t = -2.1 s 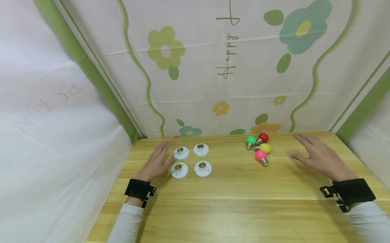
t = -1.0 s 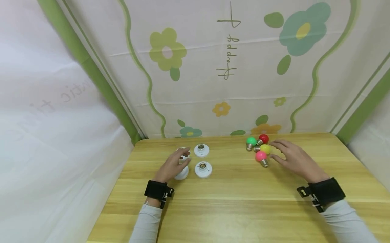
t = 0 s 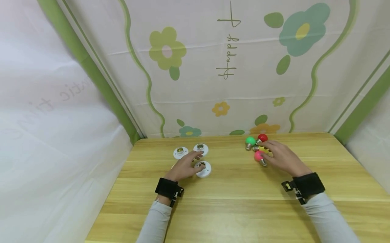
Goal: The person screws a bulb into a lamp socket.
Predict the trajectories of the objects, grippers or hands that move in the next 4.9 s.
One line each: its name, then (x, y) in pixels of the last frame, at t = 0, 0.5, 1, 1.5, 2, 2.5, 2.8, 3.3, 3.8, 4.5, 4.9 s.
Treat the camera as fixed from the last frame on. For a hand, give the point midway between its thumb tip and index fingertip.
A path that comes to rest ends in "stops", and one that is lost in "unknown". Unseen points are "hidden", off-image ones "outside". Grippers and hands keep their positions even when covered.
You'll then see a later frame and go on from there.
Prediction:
white lamp socket: (204, 169) (203, 168) (204, 168) (203, 168) (204, 168) (205, 168) (208, 167) (209, 167) (212, 166) (217, 163) (221, 164)
pink light bulb: (260, 157) (260, 157) (260, 157) (261, 157) (260, 157) (260, 156) (259, 155) (258, 154) (254, 152) (243, 152) (238, 154)
left hand: (205, 161) (206, 167) (206, 171) (205, 172) (206, 172) (207, 171) (210, 171) (212, 171) (214, 170) (219, 167) (223, 167)
right hand: (260, 151) (258, 154) (258, 155) (258, 156) (258, 155) (258, 155) (258, 155) (253, 155) (251, 154) (241, 155) (236, 157)

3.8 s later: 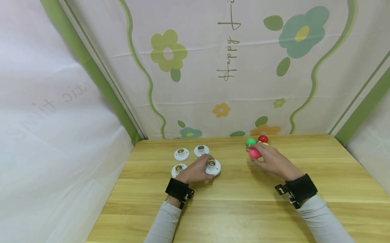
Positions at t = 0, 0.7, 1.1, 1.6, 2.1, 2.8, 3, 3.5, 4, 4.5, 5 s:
white lamp socket: (213, 167) (217, 164) (221, 165) (225, 165) (226, 165) stops
pink light bulb: (255, 153) (243, 153) (238, 155) (232, 155) stops
left hand: (215, 171) (220, 168) (223, 168) (228, 169) (230, 166) stops
right hand: (251, 155) (241, 156) (236, 158) (230, 158) (229, 158) stops

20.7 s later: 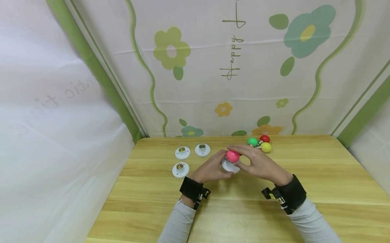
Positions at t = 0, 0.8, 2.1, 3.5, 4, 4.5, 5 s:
white lamp socket: (230, 165) (231, 165) (234, 167) (251, 169) stops
pink light bulb: (233, 156) (234, 156) (236, 158) (254, 160) stops
left hand: (234, 165) (236, 166) (238, 166) (231, 166) (224, 163) (218, 154) (210, 145)
right hand: (233, 157) (232, 158) (233, 161) (250, 162) (256, 159) (259, 150) (261, 146)

